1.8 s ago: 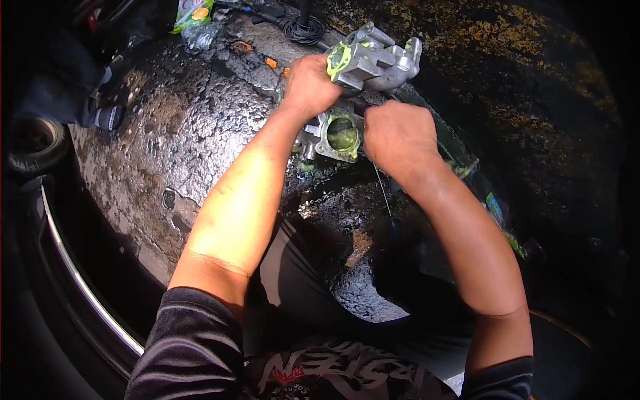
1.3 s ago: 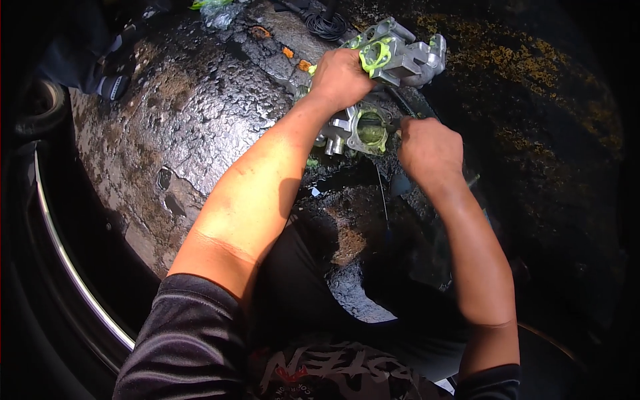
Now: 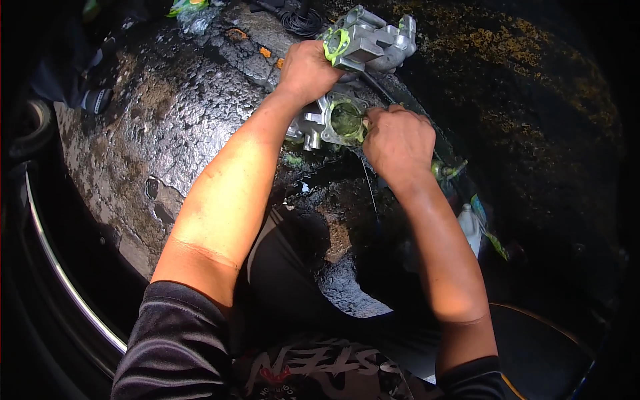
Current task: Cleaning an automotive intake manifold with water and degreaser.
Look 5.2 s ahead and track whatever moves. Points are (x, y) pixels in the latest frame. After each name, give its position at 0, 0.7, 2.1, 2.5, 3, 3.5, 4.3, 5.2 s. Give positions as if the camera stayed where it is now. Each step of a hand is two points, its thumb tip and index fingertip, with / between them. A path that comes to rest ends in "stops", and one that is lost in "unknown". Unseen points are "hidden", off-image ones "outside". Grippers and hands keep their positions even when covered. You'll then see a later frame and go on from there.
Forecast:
silver metal intake manifold: (352, 78) (344, 71) (355, 74) (360, 90) (364, 91) (360, 91) (379, 110) (384, 106)
small dark-handled scrubbing brush: (358, 124) (347, 118) (366, 124) (363, 138) (362, 139) (361, 139) (370, 148) hidden
left hand: (350, 66)/(342, 57) (338, 62)/(333, 56) (354, 64)/(345, 55) (359, 80)/(354, 77) (370, 84)/(366, 78) (357, 85)/(357, 80) (369, 96)/(371, 87) (383, 87)/(372, 84)
right hand: (377, 124)/(378, 121) (364, 121)/(363, 113) (387, 124)/(385, 117) (386, 134)/(387, 135) (380, 141)/(383, 140) (387, 146)/(388, 149) (392, 161)/(391, 163) (370, 177)/(367, 177)

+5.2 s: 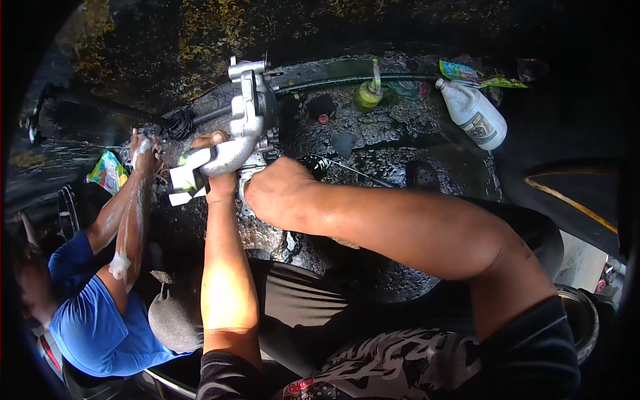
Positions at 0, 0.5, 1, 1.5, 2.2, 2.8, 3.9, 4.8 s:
silver metal intake manifold: (243, 135) (220, 137) (214, 137) (211, 141) (212, 128) (232, 125) (242, 113) (245, 113)
small dark-handled scrubbing brush: hidden hidden hidden (251, 181) (256, 164) hidden hidden (283, 139)
left hand: (221, 133)/(220, 136) (200, 152)/(188, 143) (196, 145)/(190, 140) (193, 138)/(183, 136) (199, 131)/(186, 125) (212, 117)/(199, 113) (229, 101)/(207, 101) (226, 103)/(209, 105)
right hand: (276, 202)/(278, 200) (251, 209)/(255, 207) (261, 199)/(258, 187) (270, 173)/(269, 171) (278, 149)/(280, 149) (279, 166)/(273, 155) (281, 138)/(279, 131) (284, 130)/(286, 120)

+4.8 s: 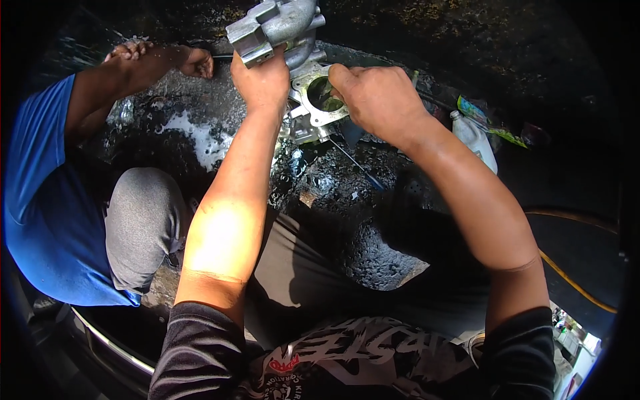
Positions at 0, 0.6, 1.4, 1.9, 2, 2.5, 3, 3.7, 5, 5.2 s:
silver metal intake manifold: (297, 58) (297, 58) (299, 57) (299, 57) (298, 59) (303, 58) (303, 59) (302, 67) (316, 108) (321, 103)
small dark-handled scrubbing brush: (334, 96) (335, 91) (324, 78) (323, 81) (325, 75) (334, 88) (335, 77) (344, 100) (346, 154) (340, 158)
left hand: (285, 39)/(264, 34) (289, 44)/(270, 36) (284, 46)/(270, 37) (289, 46)/(272, 36) (287, 48)/(270, 37) (296, 47)/(276, 35) (290, 43)/(278, 36) (284, 61)/(273, 53) (300, 106)/(292, 94) (302, 107)/(297, 93)
right hand: (338, 88)/(347, 80) (350, 75)/(345, 70) (336, 56)/(333, 53) (339, 60)/(333, 56) (351, 50)/(342, 45) (345, 88)/(343, 84) (368, 59)/(365, 51) (361, 74)/(356, 73) (377, 158)/(370, 153) (365, 159)/(362, 153)

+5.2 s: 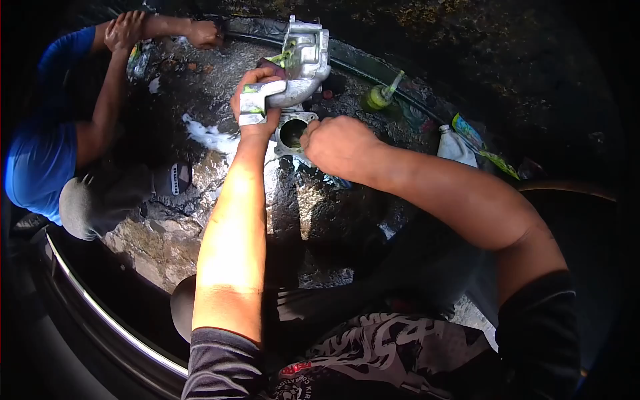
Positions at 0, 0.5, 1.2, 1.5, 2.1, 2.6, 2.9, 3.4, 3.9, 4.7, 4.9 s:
silver metal intake manifold: (297, 88) (293, 75) (298, 73) (293, 69) (294, 68) (292, 68) (296, 65) (306, 69) (293, 71) (290, 67) (296, 63)
left hand: (279, 89)/(276, 75) (270, 82)/(268, 68) (280, 84)/(276, 71) (276, 84)/(269, 69) (279, 81)/(270, 68) (278, 82)/(271, 71) (280, 80)/(269, 69) (286, 77)/(278, 70) (274, 81)/(263, 67) (272, 77)/(260, 62) (272, 74)/(262, 59)
right hand: (322, 145)/(322, 140) (301, 138)/(303, 137) (304, 133)/(310, 133) (306, 139)/(308, 135) (305, 134)/(308, 134) (304, 129)/(310, 128) (305, 124)/(310, 127) (315, 128)/(321, 125) (307, 135)/(309, 132) (301, 128)/(303, 128) (305, 126)/(306, 126)

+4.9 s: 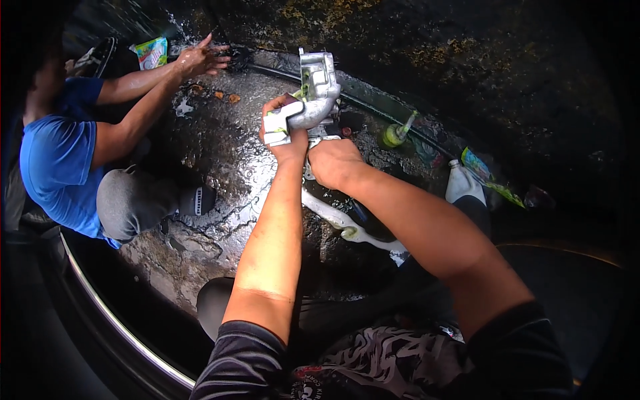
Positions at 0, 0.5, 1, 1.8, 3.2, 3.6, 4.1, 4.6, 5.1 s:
silver metal intake manifold: (314, 105) (267, 112) (259, 113) (284, 114) (295, 121) (293, 113) (296, 102) (289, 89) (310, 124)
green spray bottle: (395, 135) (395, 135) (395, 135) (376, 173) (356, 208) (361, 210) (374, 210) (358, 200) (413, 178)
left hand: (292, 114)/(284, 100) (256, 110)/(251, 103) (237, 109)/(237, 105) (264, 110)/(260, 101) (276, 113)/(270, 102) (273, 106)/(265, 96) (272, 97)/(266, 87) (280, 76)/(276, 72) (291, 101)/(287, 98)
right hand: (322, 163)/(322, 163) (403, 142)/(400, 141) (393, 147)/(419, 142) (349, 162)/(342, 140) (330, 194)/(335, 187) (334, 193)/(332, 182) (344, 184)/(346, 170) (347, 174)/(338, 152) (399, 148)/(387, 124)

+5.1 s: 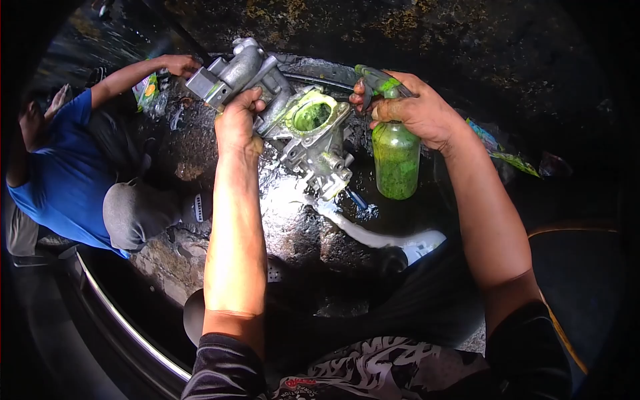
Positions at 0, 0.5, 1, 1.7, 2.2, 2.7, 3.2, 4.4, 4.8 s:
silver metal intake manifold: (282, 110) (295, 123) (278, 111) (262, 123) (257, 124) (257, 121) (260, 119) (257, 137) (272, 121)
green spray bottle: (395, 148) (390, 157) (360, 146) (348, 177) (307, 190) (312, 194) (322, 187) (364, 148) (367, 141)
left hand: (258, 91)/(255, 89) (268, 97)/(270, 99) (261, 109)/(240, 98) (253, 71)/(239, 87) (237, 74)/(231, 89) (239, 74)/(229, 88) (237, 73)/(225, 86) (267, 98)/(262, 116) (321, 82)/(315, 93)
right hand: (369, 116)/(354, 93) (374, 135)/(360, 90) (338, 135)/(320, 89) (327, 155)/(318, 143) (281, 166)/(286, 160) (286, 167)/(290, 160) (292, 159)/(296, 152) (347, 131)/(330, 112) (363, 119)/(331, 94)

